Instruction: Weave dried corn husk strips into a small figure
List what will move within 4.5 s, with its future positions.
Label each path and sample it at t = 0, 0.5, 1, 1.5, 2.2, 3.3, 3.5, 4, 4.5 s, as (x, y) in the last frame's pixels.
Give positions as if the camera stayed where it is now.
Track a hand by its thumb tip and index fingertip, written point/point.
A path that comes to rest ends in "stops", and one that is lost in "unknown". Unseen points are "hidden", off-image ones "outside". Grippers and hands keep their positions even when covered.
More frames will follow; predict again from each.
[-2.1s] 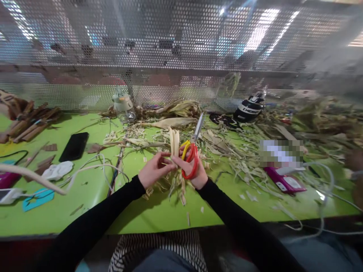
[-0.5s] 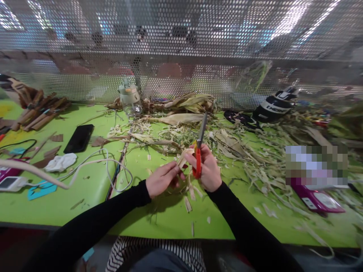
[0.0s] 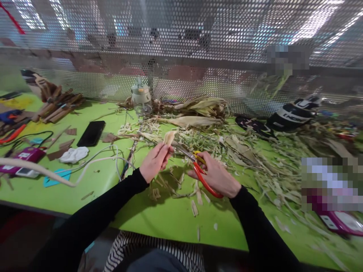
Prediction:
scissors with red and yellow handles: (197, 164) (201, 170) (200, 171) (200, 166) (219, 162) (229, 168) stops
bunch of woven corn husk strips: (168, 142) (180, 150) (177, 150) (174, 154) (170, 158) (190, 161) (189, 160) stops
left hand: (171, 143)/(173, 151) (178, 155)/(181, 160) (177, 151)/(178, 160) unknown
right hand: (187, 170)/(196, 159) (187, 173)/(195, 167) (185, 174)/(195, 172) (190, 168)/(202, 174) (211, 166)/(221, 163) (194, 158)/(191, 158) (192, 157)/(191, 159) (189, 159)/(191, 163) (193, 157)/(188, 157)

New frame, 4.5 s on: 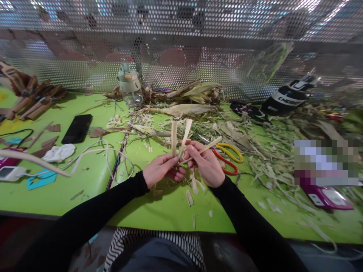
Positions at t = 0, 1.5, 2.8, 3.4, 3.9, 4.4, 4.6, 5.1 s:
bunch of woven corn husk strips: (181, 151) (182, 151) (172, 143) (183, 149) (180, 150) stops
left hand: (182, 156)/(184, 161) (179, 156)/(177, 152) (175, 147)/(171, 147) (178, 152)/(179, 152) (177, 154)/(175, 150) (176, 155)/(174, 148) (177, 154)/(170, 145) (183, 157)/(176, 156)
right hand: (187, 147)/(182, 147) (185, 150)/(186, 152) (176, 154)/(178, 146) (185, 154)/(180, 155) (181, 153)/(182, 154) (179, 153)/(179, 152) (180, 152)/(180, 152) (176, 153)/(179, 153)

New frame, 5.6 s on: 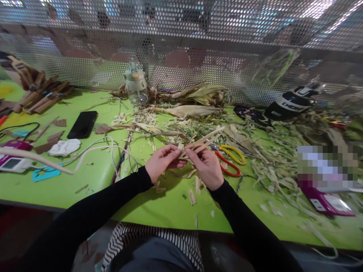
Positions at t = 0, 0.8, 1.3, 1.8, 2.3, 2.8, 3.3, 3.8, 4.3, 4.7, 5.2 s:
bunch of woven corn husk strips: (187, 149) (183, 149) (185, 150) (186, 149) (186, 150) (181, 153) (181, 153) (180, 153) (176, 155) (176, 152) (179, 151)
left hand: (186, 151)/(180, 153) (182, 154)/(179, 151) (185, 159)/(181, 153) (184, 160)/(180, 151) (185, 162)/(180, 152) (183, 151)/(181, 152) (183, 159)/(184, 154) (185, 153)/(183, 153) (177, 157)/(180, 152) (177, 159)/(178, 150) (182, 155)/(177, 153)
right hand: (187, 149)/(185, 150) (180, 157)/(181, 160) (183, 150)/(184, 154) (185, 150)/(183, 151) (183, 153)/(182, 153) (191, 148)/(182, 152) (193, 146)/(185, 152) (183, 155)/(181, 157) (180, 161)/(179, 156) (179, 158)/(179, 158) (181, 157)/(181, 158)

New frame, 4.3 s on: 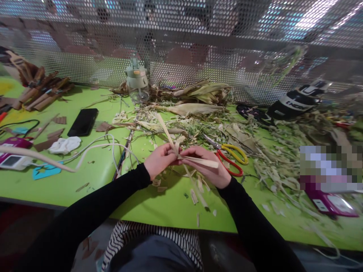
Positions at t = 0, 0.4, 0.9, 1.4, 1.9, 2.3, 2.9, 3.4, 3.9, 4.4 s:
bunch of woven corn husk strips: (179, 154) (178, 151) (181, 150) (179, 150) (180, 153) (182, 149) (177, 146) (178, 150) (181, 150) (176, 154)
left hand: (179, 156)/(182, 151) (179, 158)/(180, 149) (184, 154)/(179, 152) (181, 155)/(179, 156) (184, 155)/(179, 157) (187, 155)/(180, 156) (177, 145)/(175, 147) (180, 149)/(179, 151) (186, 153)/(181, 152) (187, 164)/(185, 165)
right hand: (183, 161)/(181, 155) (181, 157)/(181, 157) (183, 156)/(183, 157) (183, 155)/(183, 156) (180, 162)/(178, 163) (185, 154)/(185, 156) (183, 155)/(184, 156) (188, 155)/(187, 157) (186, 154)/(186, 165) (188, 155)/(190, 159)

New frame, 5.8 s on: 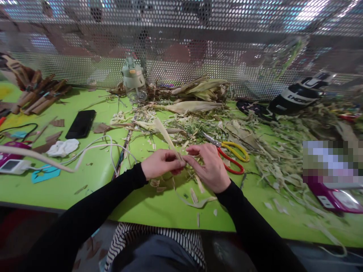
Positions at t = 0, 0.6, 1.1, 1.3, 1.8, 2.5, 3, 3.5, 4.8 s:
bunch of woven corn husk strips: (175, 153) (178, 148) (185, 162) (185, 164) (180, 162) (175, 163) (176, 163) (182, 161) (179, 155)
left hand: (188, 164)/(184, 166) (186, 166)/(181, 171) (186, 169)/(182, 178) (188, 170)/(185, 176) (188, 167)/(184, 173) (179, 176)/(178, 179) (183, 172)/(181, 177) (180, 166)/(182, 170) (189, 167)/(184, 168)
right hand: (185, 155)/(186, 152) (189, 155)/(180, 156) (186, 156)/(183, 155) (191, 155)/(182, 155) (183, 166)/(178, 160) (175, 176)/(170, 167) (181, 171)/(176, 170) (189, 164)/(185, 165) (188, 163)/(185, 164)

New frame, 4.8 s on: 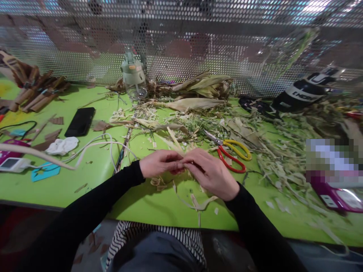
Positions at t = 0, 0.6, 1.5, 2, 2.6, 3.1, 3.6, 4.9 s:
bunch of woven corn husk strips: (180, 153) (179, 142) (174, 139) (176, 145) (182, 148) (185, 153) (189, 155) (198, 157)
left hand: (190, 166)/(186, 167) (181, 146)/(179, 143) (179, 142)/(181, 138) (183, 147)/(184, 142) (186, 151)/(187, 150) (191, 158)/(191, 156) (194, 170)/(193, 169) (194, 176)/(190, 182)
right hand: (189, 162)/(186, 163) (181, 154)/(180, 157) (172, 181)/(175, 187) (166, 173)/(176, 184) (192, 149)/(190, 145) (193, 151)/(187, 151) (193, 151)/(186, 155) (191, 149)/(190, 150)

